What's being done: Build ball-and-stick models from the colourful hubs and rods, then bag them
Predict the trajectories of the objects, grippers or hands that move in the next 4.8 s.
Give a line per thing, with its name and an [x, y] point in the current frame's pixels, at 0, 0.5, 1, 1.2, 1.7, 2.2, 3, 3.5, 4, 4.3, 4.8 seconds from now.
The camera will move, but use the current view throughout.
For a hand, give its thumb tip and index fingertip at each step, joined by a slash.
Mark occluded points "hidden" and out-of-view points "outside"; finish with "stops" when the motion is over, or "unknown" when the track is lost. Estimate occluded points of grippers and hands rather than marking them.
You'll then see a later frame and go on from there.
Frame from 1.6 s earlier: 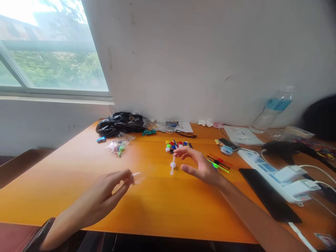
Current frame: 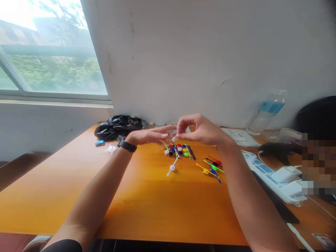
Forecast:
clear plastic zip bag: [167, 139] [165, 138] [162, 138] [162, 137] [160, 136] [166, 135] [162, 141] [158, 136] [158, 135] [165, 135] [167, 135]
white hub-and-rod model: [172, 167] [172, 167] [172, 167] [172, 167] [172, 167] [172, 167] [172, 167] [172, 168] [178, 129] [170, 136] hidden
left hand: [169, 138]/[181, 132] [170, 134]/[179, 131] [171, 134]/[182, 125] [171, 137]/[180, 123] [173, 132]/[176, 120] [170, 148]/[182, 125] [166, 155]/[181, 135] [154, 151]/[165, 135] [155, 149]/[164, 130] [164, 147]/[173, 130] [162, 146]/[172, 131]
right hand: [177, 137]/[178, 136] [176, 131]/[169, 130] [174, 137]/[164, 136] [175, 137]/[167, 137] [174, 140]/[162, 136] [182, 160]/[164, 143] [180, 151]/[170, 145] [176, 168]/[175, 163] [183, 131]/[185, 132] [175, 133]/[176, 135] [209, 153]/[209, 150]

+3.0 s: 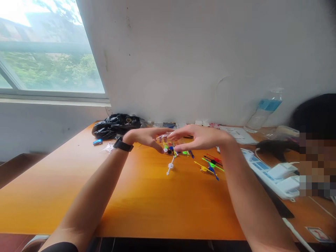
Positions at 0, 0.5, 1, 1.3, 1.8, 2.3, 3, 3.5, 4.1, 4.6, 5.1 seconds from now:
clear plastic zip bag: [161, 139] [157, 135] [157, 133] [163, 133] [165, 134] [165, 134] [164, 134] stops
white hub-and-rod model: [171, 166] [171, 166] [177, 127] [168, 135] hidden hidden hidden hidden hidden hidden hidden
red hub-and-rod model: [216, 160] [216, 160] [216, 160] [216, 160] [216, 160] [216, 160] [218, 159] [190, 117] [171, 126] [166, 130] hidden
left hand: [165, 154]/[180, 133] [153, 149]/[163, 134] [154, 147]/[163, 129] [162, 146]/[172, 128] [160, 145]/[171, 129] [160, 145]/[170, 130] [160, 145]/[169, 129] [162, 142]/[173, 127] [163, 140]/[173, 127] [160, 140]/[174, 124] [161, 142]/[173, 128]
right hand: [178, 150]/[169, 143] [175, 166]/[174, 161] [182, 129]/[184, 130] [174, 131]/[174, 133] [207, 151]/[207, 148] [209, 156]/[207, 153] [213, 160]/[208, 158] [198, 115]/[201, 115] [180, 121]/[182, 120] [185, 125]/[185, 128] [207, 165]/[204, 159]

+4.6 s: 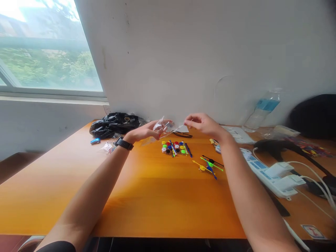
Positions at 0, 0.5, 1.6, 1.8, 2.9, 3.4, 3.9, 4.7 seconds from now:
green and black hub-and-rod models: [211, 163] [211, 164] [173, 121] [166, 127] hidden hidden hidden hidden
yellow and blue hub-and-rod models: [206, 168] [206, 168] [206, 168] [206, 168] [206, 168] [205, 167] [205, 161] [165, 129]
left hand: [158, 138]/[173, 122] [159, 141]/[172, 127] [163, 141]/[176, 126] [165, 141]/[177, 127] [164, 139]/[176, 124] [162, 140]/[175, 127] [162, 138]/[175, 126] [165, 141]/[180, 128]
right hand: [183, 124]/[184, 127] [205, 163]/[202, 158] [180, 119]/[181, 119] [174, 125]/[174, 124] [185, 130]/[187, 132] [199, 170]/[200, 160] [202, 158]/[200, 154] [171, 126]/[173, 127]

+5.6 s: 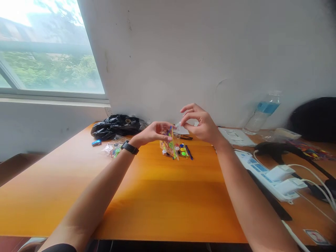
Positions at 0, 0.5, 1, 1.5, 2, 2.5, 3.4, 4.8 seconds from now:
clear plastic zip bag: [170, 141] [167, 139] [170, 136] [182, 147] [175, 138] [181, 136] [180, 137] [178, 128]
left hand: [173, 139]/[175, 129] [173, 122]/[167, 131] [171, 115]/[166, 125] [165, 117]/[169, 114] [175, 130]/[167, 131] [174, 135]/[178, 129] [175, 126]/[175, 130] [171, 122]/[171, 116]
right hand: [183, 123]/[182, 127] [175, 131]/[178, 130] [175, 125]/[179, 126] [181, 134]/[184, 134] [181, 130]/[183, 129] [183, 123]/[186, 125] [183, 129]/[182, 118] [185, 116]/[185, 116]

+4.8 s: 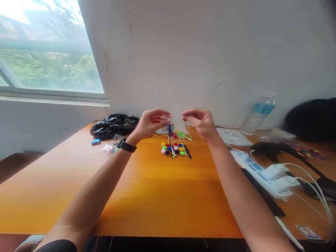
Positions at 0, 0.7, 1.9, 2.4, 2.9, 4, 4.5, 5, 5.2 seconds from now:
clear plastic zip bag: [176, 128] [174, 137] [119, 145] stops
blue rod: hidden hidden [171, 149] [171, 149] [171, 148] [176, 134] [173, 134] [172, 134] [172, 137]
blue hub: hidden hidden [167, 146] [167, 146] [167, 146] [167, 146] [165, 143] [167, 137] [168, 138]
left hand: [170, 122]/[170, 116] [172, 124]/[172, 119] [129, 130]/[130, 129] [163, 145]/[166, 142] [166, 148]/[168, 149] [167, 144]/[168, 142] [168, 145]/[169, 145] [167, 137]/[165, 138] [168, 138]/[166, 135]
right hand: [184, 116]/[183, 116] [174, 124]/[174, 125] [182, 138]/[182, 138] [175, 146]/[173, 147] [173, 146]/[172, 147] [175, 131]/[176, 132] [174, 135]/[175, 130] [174, 133]/[174, 133] [172, 137]/[171, 138]

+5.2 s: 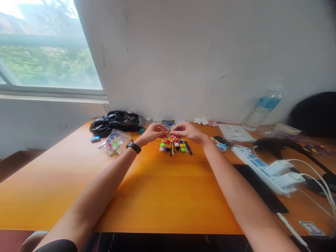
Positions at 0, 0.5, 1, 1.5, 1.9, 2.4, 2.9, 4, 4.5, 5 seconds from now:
blue rod: [172, 133] [173, 135] [170, 137] [170, 137] [169, 136] [167, 137] [151, 141] [153, 161] stops
blue hub: [169, 134] [170, 138] [168, 140] [167, 138] [166, 138] [164, 139] [147, 144] [147, 164] stops
blue rod: hidden [161, 147] [163, 142] [162, 141] [161, 142] [158, 143] [143, 147] [140, 166] stops
white hub: [162, 148] [162, 148] [162, 148] [162, 148] [162, 148] [162, 148] [162, 148] [157, 150] [155, 150] [157, 150]
black rod: hidden hidden [171, 151] [171, 151] [171, 151] [171, 151] [171, 151] [163, 150] stops
left hand: [168, 134]/[166, 132] [163, 151]/[165, 151] [168, 138]/[170, 137] [168, 137]/[169, 137] [167, 140]/[169, 137] [166, 141]/[166, 138] [149, 145]/[149, 145] [157, 153]/[159, 151] stops
right hand: [172, 134]/[171, 134] [176, 136]/[174, 135] [170, 139]/[169, 137] [170, 139]/[168, 139] [169, 139]/[167, 138] [167, 139]/[167, 137] [174, 149]/[170, 149] [171, 150]/[168, 149] [168, 150]/[166, 150] [167, 151]/[167, 150]

